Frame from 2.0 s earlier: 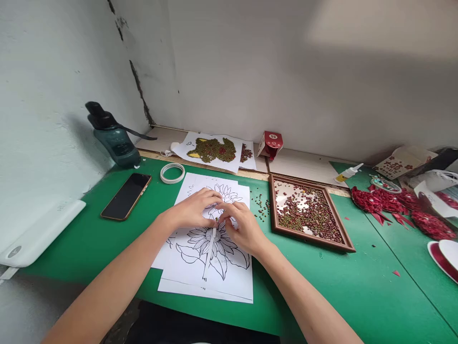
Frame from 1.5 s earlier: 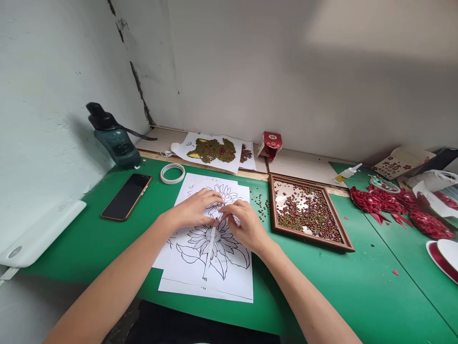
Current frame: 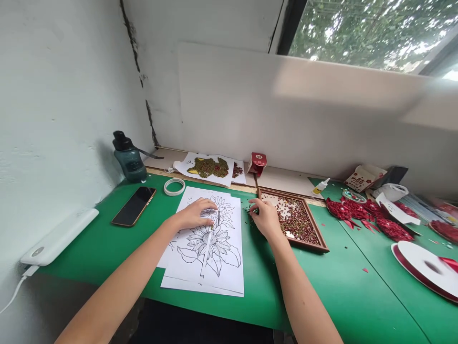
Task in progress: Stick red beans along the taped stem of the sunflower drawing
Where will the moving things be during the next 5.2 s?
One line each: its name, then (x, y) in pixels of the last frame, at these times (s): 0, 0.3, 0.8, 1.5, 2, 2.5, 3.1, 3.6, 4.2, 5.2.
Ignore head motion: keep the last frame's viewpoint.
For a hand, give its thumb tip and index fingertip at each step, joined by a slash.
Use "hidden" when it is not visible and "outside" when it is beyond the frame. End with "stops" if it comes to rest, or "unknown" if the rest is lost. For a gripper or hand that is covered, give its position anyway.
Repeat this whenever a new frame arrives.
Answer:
left hand: (215, 223)/(219, 211) (205, 201)/(208, 197) (148, 200)/(137, 191) (149, 200)/(135, 186) (205, 208)/(210, 203) (213, 214)/(220, 213) (208, 209)/(212, 207) (209, 210)/(213, 202) (207, 205)/(211, 202) (186, 188)/(189, 187)
right hand: (256, 212)/(248, 203) (255, 211)/(248, 203) (253, 211)/(248, 205) (253, 212)/(248, 205) (254, 212)/(248, 205) (253, 210)/(247, 203) (252, 207)/(246, 199) (246, 209)/(241, 199) (245, 210)/(240, 200) (243, 211)/(237, 201)

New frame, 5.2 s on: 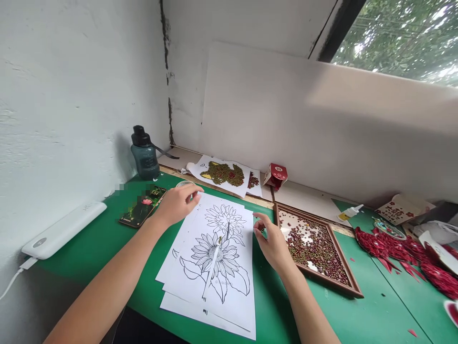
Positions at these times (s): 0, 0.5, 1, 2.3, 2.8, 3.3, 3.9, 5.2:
smartphone in an orange case: (143, 206) (143, 206) (143, 207) (237, 225) (205, 219) (148, 208) hidden (144, 210)
left hand: (200, 195)/(203, 194) (197, 192)/(201, 191) (157, 210)/(141, 203) (235, 210)/(234, 202) (201, 204)/(203, 198) (157, 194)/(153, 192) unknown
right hand: (259, 229)/(252, 216) (258, 231)/(251, 218) (258, 231)/(251, 219) (232, 244)/(235, 211) (250, 223)/(246, 208) (259, 228)/(255, 216) (274, 227)/(271, 217) (288, 234)/(280, 227)

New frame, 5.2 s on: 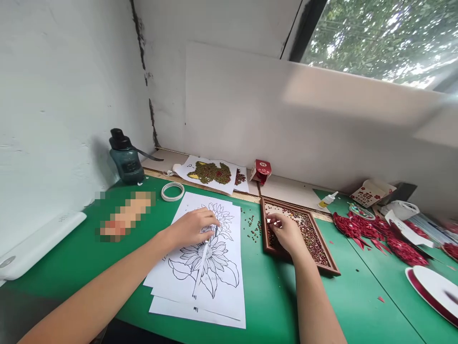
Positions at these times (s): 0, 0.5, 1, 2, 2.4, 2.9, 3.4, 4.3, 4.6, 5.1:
left hand: (214, 232)/(221, 229) (213, 250)/(222, 230) (212, 262)/(221, 232) (206, 242)/(205, 246) (209, 245)/(206, 248) (207, 241)/(207, 248) (207, 246)/(213, 244) (210, 247)/(219, 237) (210, 251)/(218, 237) (162, 194)/(160, 186)

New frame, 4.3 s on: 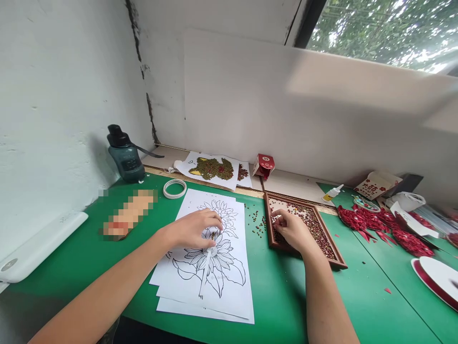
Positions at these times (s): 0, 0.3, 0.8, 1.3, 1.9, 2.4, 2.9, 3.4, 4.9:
left hand: (215, 244)/(223, 234) (215, 248)/(222, 234) (164, 191)/(161, 183) (145, 208)/(137, 185) (222, 219)/(230, 217) (220, 221)/(230, 220) (226, 227)/(230, 227) (227, 228)/(230, 228) (221, 239)/(227, 222)
right hand: (278, 225)/(271, 219) (278, 221)/(272, 217) (281, 221)/(274, 216) (283, 222)/(276, 215) (279, 219)/(274, 207) (259, 216)/(259, 201) (231, 226)/(234, 206) (233, 226)/(234, 205) (268, 214)/(266, 209)

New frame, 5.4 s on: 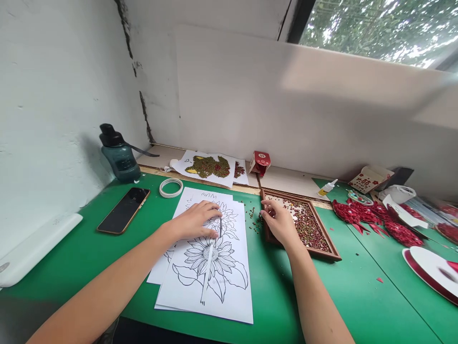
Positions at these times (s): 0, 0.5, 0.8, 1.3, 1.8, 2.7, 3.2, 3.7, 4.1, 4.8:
left hand: (219, 235)/(223, 218) (219, 240)/(224, 218) (218, 227)/(223, 218) (215, 221)/(217, 221) (213, 220)/(215, 221) (209, 216)/(210, 220) stops
right hand: (263, 211)/(261, 205) (263, 211)/(257, 203) (239, 219)/(227, 217) (220, 234)/(215, 237) (239, 219)/(235, 224) (228, 227)/(217, 228) (216, 227)/(214, 232) (218, 230)/(217, 234) (221, 233)/(217, 239) (222, 237)/(216, 242)

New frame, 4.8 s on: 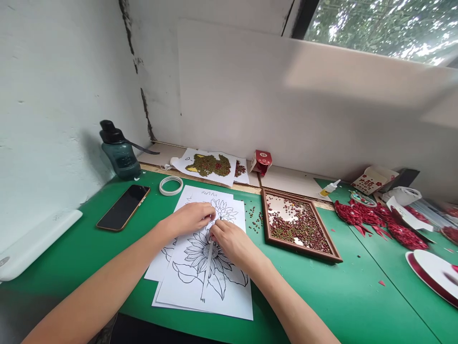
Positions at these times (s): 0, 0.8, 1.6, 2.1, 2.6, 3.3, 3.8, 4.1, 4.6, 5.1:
left hand: (208, 217)/(211, 222) (214, 214)/(217, 213) (226, 215)/(224, 210) (217, 228)/(216, 231) (216, 229)/(217, 233) (230, 215)/(225, 220) (231, 214)/(229, 221) (230, 214)/(237, 217) (221, 206)/(227, 204) (218, 208)/(223, 206)
right hand: (221, 236)/(215, 241) (257, 208)/(253, 206) (234, 216)/(231, 218) (263, 211)/(259, 210) (223, 236)/(219, 242) (230, 216)/(227, 219) (233, 217)/(227, 217) (237, 215)/(232, 216) (276, 201)/(273, 201) (248, 208)/(244, 204)

